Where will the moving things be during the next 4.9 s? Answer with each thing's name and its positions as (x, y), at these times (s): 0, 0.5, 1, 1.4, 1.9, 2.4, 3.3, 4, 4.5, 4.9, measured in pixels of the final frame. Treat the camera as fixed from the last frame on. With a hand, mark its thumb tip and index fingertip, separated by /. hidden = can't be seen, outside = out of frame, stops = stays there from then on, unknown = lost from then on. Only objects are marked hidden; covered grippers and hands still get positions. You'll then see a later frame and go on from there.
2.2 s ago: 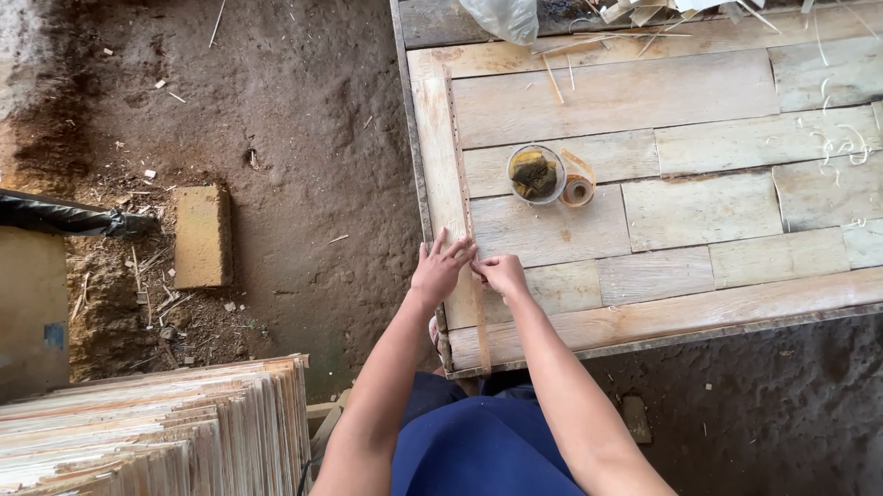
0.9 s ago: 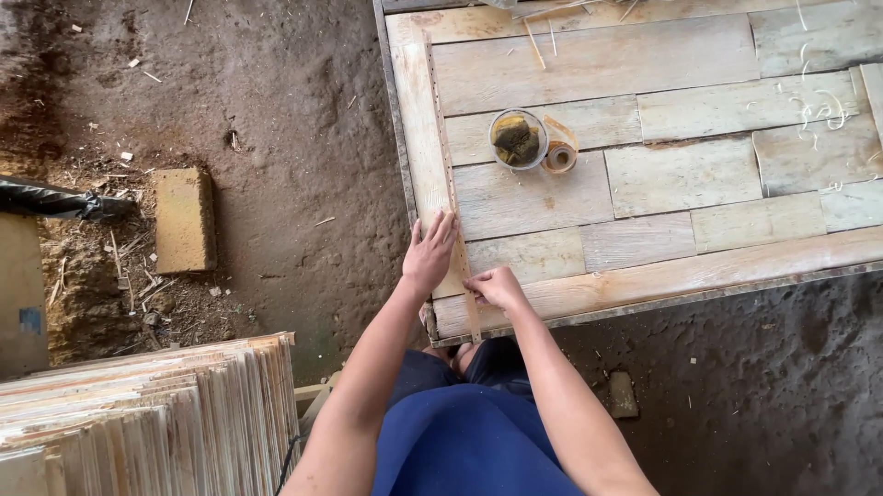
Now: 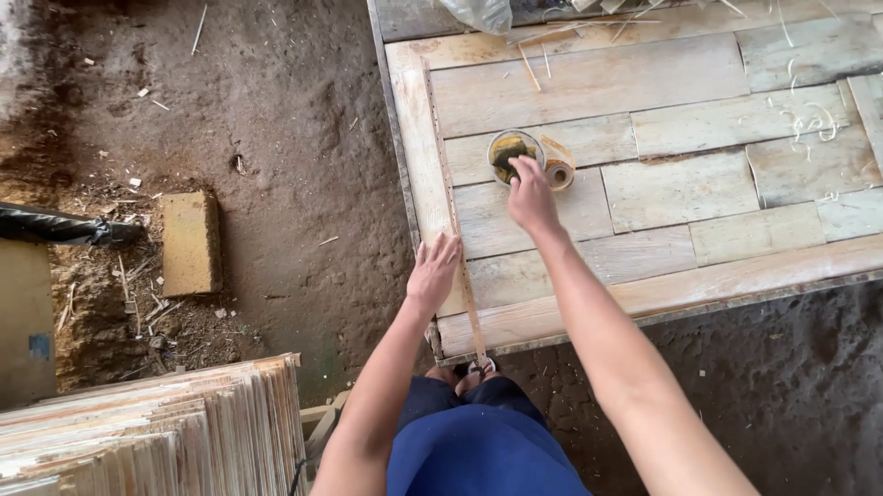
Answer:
left hand: (442, 275)/(460, 249) (442, 286)/(465, 265) (445, 302)/(467, 281) (447, 321)/(470, 296) (447, 324)/(469, 299) (446, 320)/(462, 300) (446, 319)/(466, 293) (448, 321)/(471, 303) (448, 336)/(473, 313) (445, 341)/(476, 321)
right hand: (515, 180)/(508, 160) (504, 175)/(507, 155) (504, 172)/(506, 158) (507, 163)/(505, 165) (504, 178)/(505, 181) (465, 307)/(477, 307) (468, 304)/(469, 307) (467, 324)/(473, 327) (473, 330)/(476, 332) (476, 332)/(479, 331)

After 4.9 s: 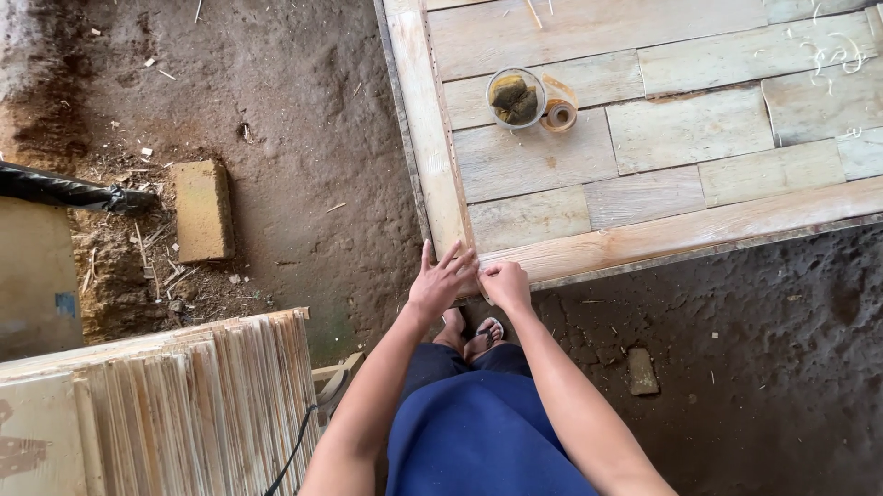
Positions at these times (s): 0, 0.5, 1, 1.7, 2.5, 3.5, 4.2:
brown paper tape strip: (486, 293) hidden hidden (489, 272) (460, 229) (465, 196) (466, 174)
left hand: (447, 286)/(477, 266) (443, 289)/(476, 278) (446, 283)/(472, 279) (481, 258)/(481, 249) (450, 234)/(452, 205) (468, 188)/(464, 161) (476, 155)/(463, 137)
right hand: (477, 275)/(480, 275) (479, 275)/(481, 277) (475, 283)/(474, 281) (491, 239)/(498, 236) (471, 220)/(469, 209) (473, 182)/(476, 184) (507, 141)/(510, 143)

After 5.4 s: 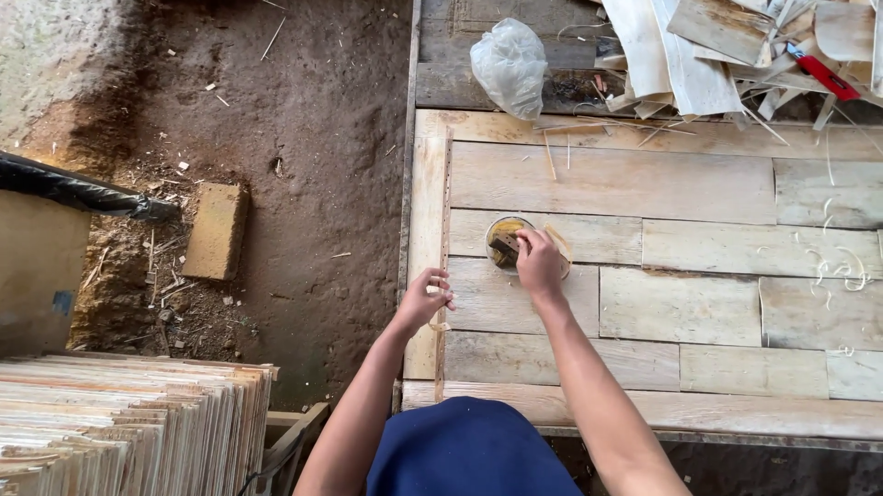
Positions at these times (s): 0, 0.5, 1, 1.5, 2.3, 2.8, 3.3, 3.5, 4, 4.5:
brown paper tape strip: (439, 314) (438, 317) (437, 318) (421, 301) hidden hidden (348, 420) hidden hidden hidden
short brown paper tape piece: (504, 247) (501, 246) (498, 248) (513, 245) (426, 346) (413, 372) (414, 380) stops
left hand: (449, 296)/(447, 276) (440, 303)/(439, 282) (435, 304)/(435, 283) (424, 296)/(428, 279) (397, 365)/(393, 347) (405, 411)/(396, 371) (404, 415)/(409, 382) (404, 413)/(412, 382) (405, 412)/(414, 381) (402, 412)/(417, 389)
right hand: (521, 238)/(515, 235) (488, 257)/(504, 241) (481, 258)/(499, 241) (524, 255)/(526, 250) (439, 356)/(439, 356) (426, 381)/(423, 386) (429, 383)/(426, 389) (429, 383)/(427, 389) (429, 395)/(421, 379) (437, 402)/(419, 389)

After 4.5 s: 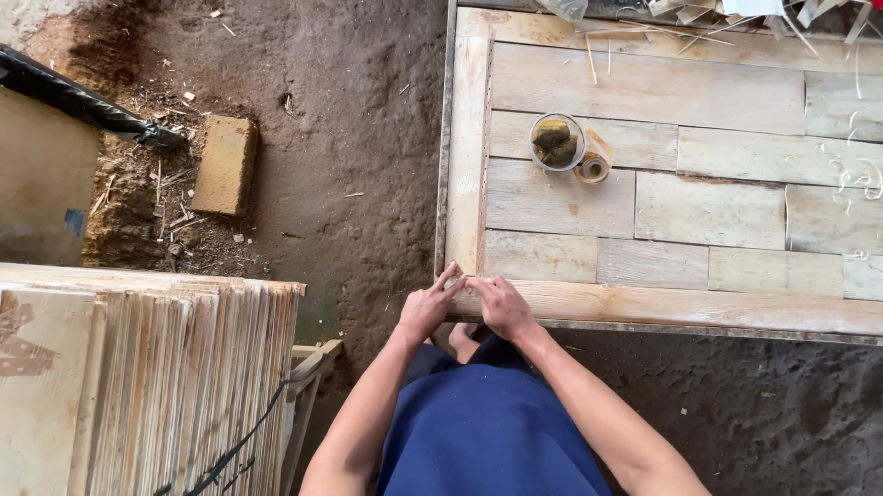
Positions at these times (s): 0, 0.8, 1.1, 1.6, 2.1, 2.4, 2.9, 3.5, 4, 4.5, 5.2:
brown paper tape strip: hidden hidden hidden hidden (458, 269) (459, 265) (478, 232) (505, 214) (505, 208) (495, 223) (494, 225)
left hand: (450, 302)/(464, 280) (449, 302)/(466, 278) (445, 305)/(465, 282) (450, 310)/(471, 289) (462, 269)/(454, 256) (453, 265)/(456, 235) (479, 237)/(481, 192) (494, 215)/(490, 201) (491, 224)/(491, 212) (492, 233)/(492, 214) (495, 231)/(495, 205)
right hand: (483, 294)/(465, 282) (484, 283)/(469, 271) (474, 273)/(451, 259) (475, 266)/(453, 253) (475, 249)/(471, 245) (490, 232)/(490, 243) (483, 234)/(483, 226) (519, 203)/(521, 202) (518, 202)/(526, 192) (501, 224)/(500, 218) (500, 228)/(498, 223)

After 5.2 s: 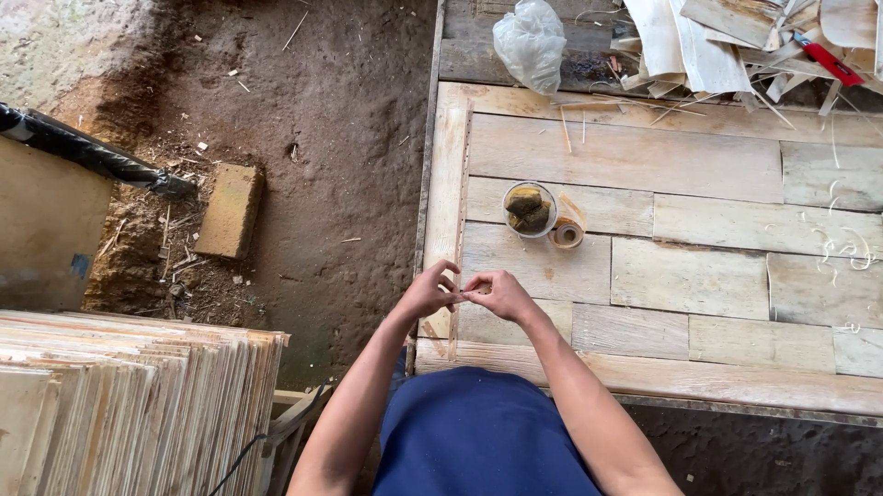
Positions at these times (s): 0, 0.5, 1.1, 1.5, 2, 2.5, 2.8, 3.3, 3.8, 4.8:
brown paper tape strip: (459, 295) (459, 291) (432, 277) (432, 296) (429, 294) (429, 292) (431, 292) (433, 293) (425, 294) hidden
short brown paper tape piece: hidden hidden (494, 261) (535, 204) (535, 201) (531, 204) (531, 205) (530, 204) (531, 205) (434, 335)
left hand: (459, 302)/(461, 275) (458, 294)/(458, 262) (440, 271)/(427, 251) (442, 273)/(428, 246) (442, 269)/(431, 247) (444, 267)/(434, 247) (446, 268)/(435, 248) (447, 271)/(437, 252) (434, 272)/(428, 255) (397, 371)/(416, 349)
right hand: (465, 299)/(463, 293) (464, 292)/(463, 290) (489, 261)/(491, 260) (535, 209)/(547, 195) (533, 210)/(532, 193) (537, 211)/(541, 195) (539, 213)/(530, 207) (535, 224)/(530, 208) (533, 209)/(532, 196) (438, 327)/(442, 325)

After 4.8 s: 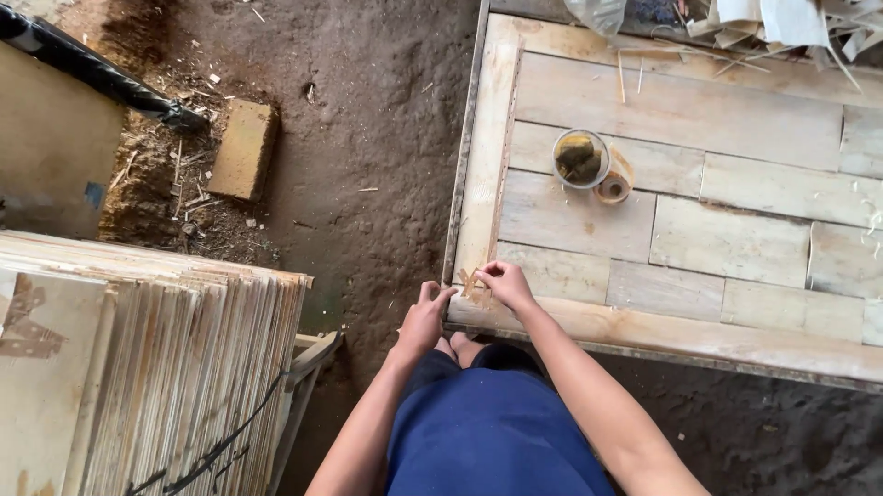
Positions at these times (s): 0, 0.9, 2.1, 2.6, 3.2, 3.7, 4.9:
brown paper tape strip: hidden (400, 337) (407, 328) (409, 323) (458, 290) (506, 259) (565, 142)
left hand: (435, 315)/(455, 294) (437, 321)/(461, 301) (446, 322)/(466, 294) (448, 321)/(469, 293) (455, 305)/(466, 269) (500, 261)/(520, 226) (572, 192)/(604, 146)
right hand: (476, 274)/(479, 273) (486, 278)/(487, 267) (488, 309)/(464, 286) (493, 300)/(471, 279) (488, 283)/(488, 277) (515, 258)/(513, 255) (592, 157)/(587, 159)

